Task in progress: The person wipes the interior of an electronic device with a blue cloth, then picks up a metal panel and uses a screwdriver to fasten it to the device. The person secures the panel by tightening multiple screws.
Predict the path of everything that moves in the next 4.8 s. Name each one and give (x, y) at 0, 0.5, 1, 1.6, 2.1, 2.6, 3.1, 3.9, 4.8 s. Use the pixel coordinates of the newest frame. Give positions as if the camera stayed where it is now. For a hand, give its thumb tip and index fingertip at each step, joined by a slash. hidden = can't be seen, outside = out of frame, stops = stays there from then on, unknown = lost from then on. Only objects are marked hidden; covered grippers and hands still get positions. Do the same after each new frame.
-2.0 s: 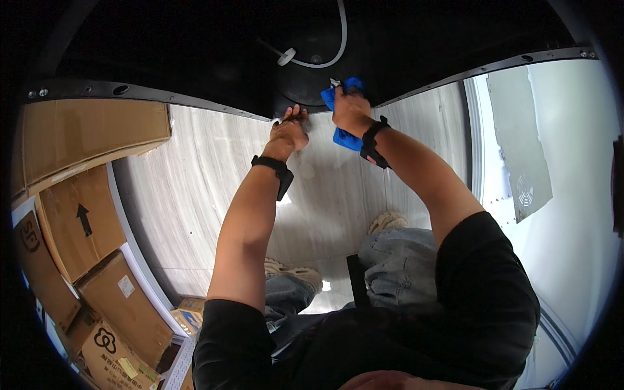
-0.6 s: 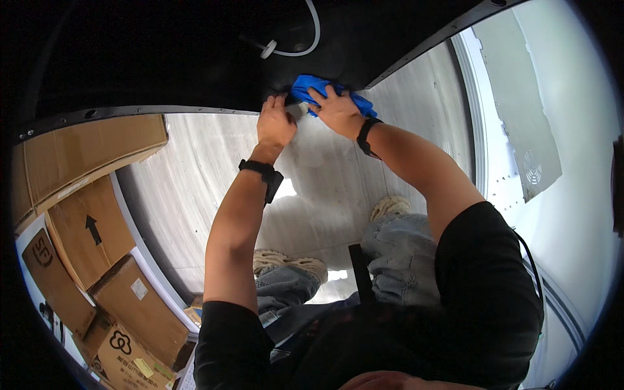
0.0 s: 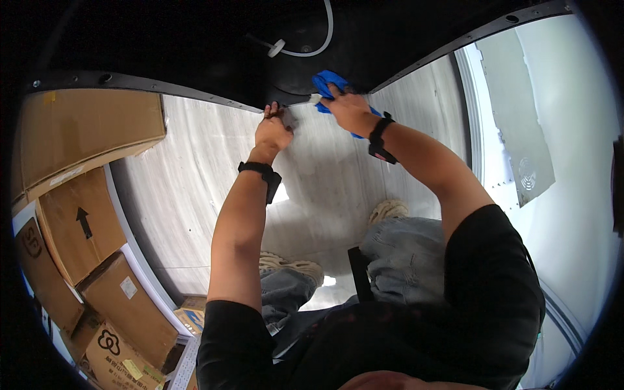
blue wiping cloth: (335, 93) (289, 81) (321, 95) (305, 202) hidden hidden hidden hidden hidden
left hand: (286, 130)/(280, 107) (286, 131)/(280, 108) (287, 127)/(280, 106) (279, 204)/(292, 160) unknown
right hand: (335, 107)/(325, 99) (290, 91)/(281, 84) (327, 110)/(313, 87) (299, 215)/(318, 107) unknown

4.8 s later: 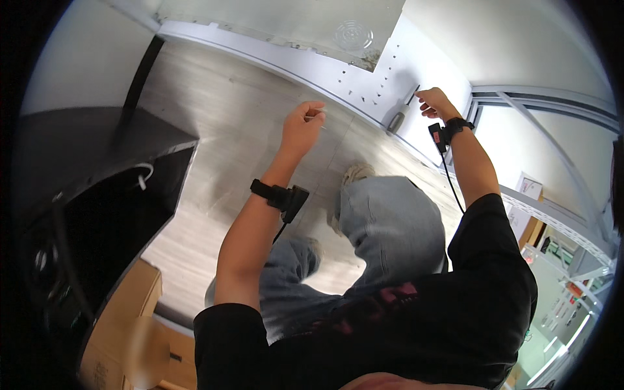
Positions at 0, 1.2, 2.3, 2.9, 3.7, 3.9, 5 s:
vented metal panel: (288, 19) (288, 19) (296, 11) (291, 4) outside outside (199, 131)
gray-handled screwdriver: (401, 115) (343, 86) (330, 57) (338, 44) (209, 27) (166, 34) (116, 229)
left hand: (322, 115)/(322, 106) (364, 101)/(359, 97) (352, 54)/(350, 52) (359, 50)/(358, 44) (229, 23)/(231, 35) (173, 23)/(174, 24) (108, 218)/(110, 205)
right hand: (416, 93)/(421, 102) (397, 48)/(404, 47) (380, 56)/(374, 53) (398, 32)/(400, 26) unknown

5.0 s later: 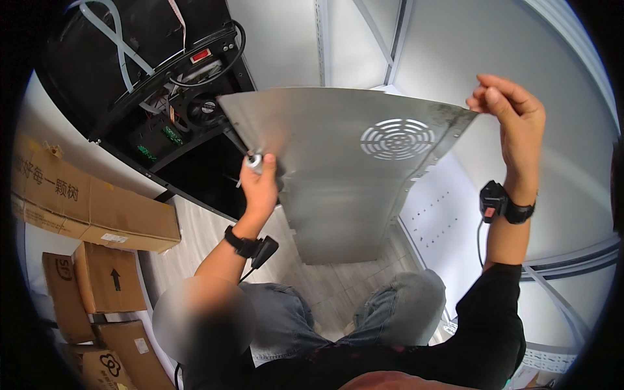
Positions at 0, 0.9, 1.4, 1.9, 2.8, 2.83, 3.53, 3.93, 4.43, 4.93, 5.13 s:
vented metal panel: (339, 171) (241, 189) (232, 177) (229, 173) (235, 167) (235, 167) (233, 161) (234, 162) (236, 161) (230, 163) (230, 162)
gray-handled screwdriver: (254, 163) (169, 205) (159, 190) (157, 186) stops
left hand: (271, 152)/(270, 151) (175, 193)/(177, 194) (165, 176)/(168, 180) (162, 171)/(165, 175) stops
right hand: (486, 91)/(478, 78) (296, 119)/(297, 110) (287, 97)/(294, 93) (287, 95)/(293, 93) (287, 93)/(293, 87) (290, 91)/(295, 84) (275, 83)/(275, 78) (274, 80)/(271, 77) (273, 79)/(273, 75) (270, 75)/(278, 65) (269, 74)/(278, 64)

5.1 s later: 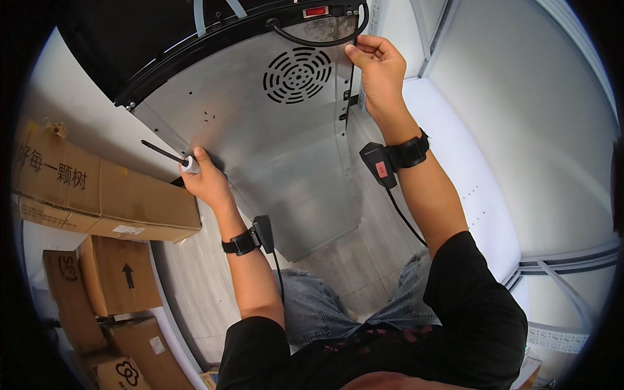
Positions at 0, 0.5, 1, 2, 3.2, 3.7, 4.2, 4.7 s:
gray-handled screwdriver: (190, 165) (192, 175) (293, 164) (448, 165) (444, 150) (366, 224) (251, 241) (258, 235)
left hand: (198, 146)/(198, 150) (194, 156)/(187, 167) (310, 151)/(304, 154) (448, 152)/(443, 153) (366, 139)/(366, 138) (226, 187)/(229, 176) (230, 221)/(257, 212) (227, 221)/(250, 220)
right hand: (348, 47)/(354, 39) (346, 47)/(352, 41) (368, 64)/(371, 64) (442, 172)/(442, 172) (430, 159)/(434, 158) (368, 228)/(356, 215) (232, 242)/(225, 233) (252, 244)/(240, 237)

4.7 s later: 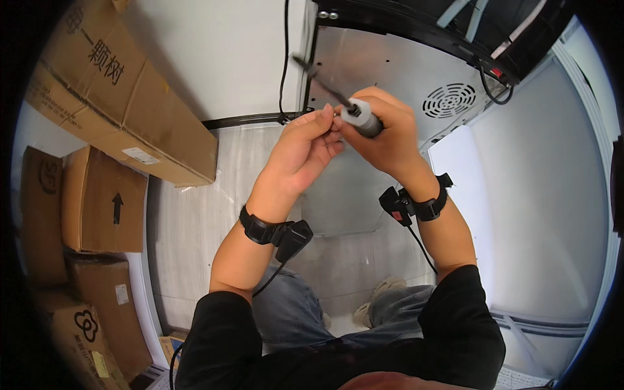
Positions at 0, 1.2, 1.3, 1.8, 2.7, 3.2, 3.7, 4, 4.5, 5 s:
vented metal panel: (366, 166) (364, 140) (365, 141) (363, 142) (364, 144) (363, 145) (361, 145) (358, 144) (364, 137) (399, 131)
gray-handled screwdriver: (357, 113) (375, 78) (379, 76) (378, 54) (352, 44) (360, 41) (358, 36) (350, 36) (385, 119) (498, 167)
small screw: (335, 113) hidden hidden hidden (319, 57) (322, 55) (320, 56) (318, 56) (315, 57) hidden
left hand: (325, 106)/(340, 111) (310, 143)/(304, 152) (309, 142)/(307, 152) (308, 140)/(306, 147) (315, 140)/(312, 147) (316, 140)/(313, 146) (315, 140)/(312, 147) (315, 140)/(309, 149) (310, 140)/(297, 146) (412, 126)/(410, 126)
right hand: (341, 125)/(345, 110) (361, 75)/(368, 64) (362, 74)/(371, 62) (348, 65)/(355, 60) (324, 58)/(331, 57) (326, 57)/(335, 58) (327, 55)/(340, 57) (328, 56)/(346, 57) (389, 157)/(402, 121) (496, 194)/(510, 184)

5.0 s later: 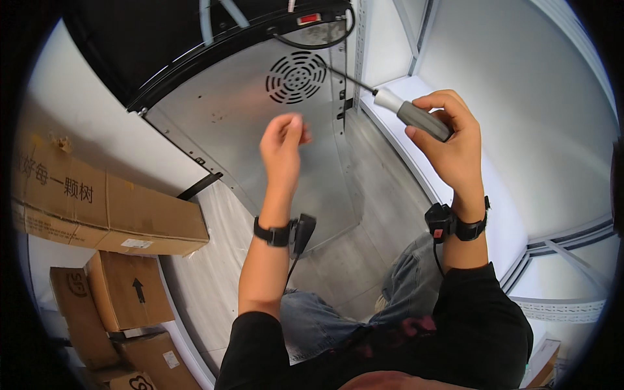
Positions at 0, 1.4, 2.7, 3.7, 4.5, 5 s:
gray-handled screwdriver: (390, 101) (397, 95) (388, 85) (391, 87) (235, 164) (200, 180)
left hand: (291, 119)/(296, 118) (343, 52)/(355, 52) (346, 58)/(358, 55) (350, 49)/(359, 53) (188, 127)/(205, 112) (167, 139)/(186, 121)
right hand: (410, 130)/(417, 109) (418, 126)/(431, 103) (405, 141)/(438, 99) (410, 124)/(426, 107) (274, 223)/(266, 203) (227, 242)/(210, 230)

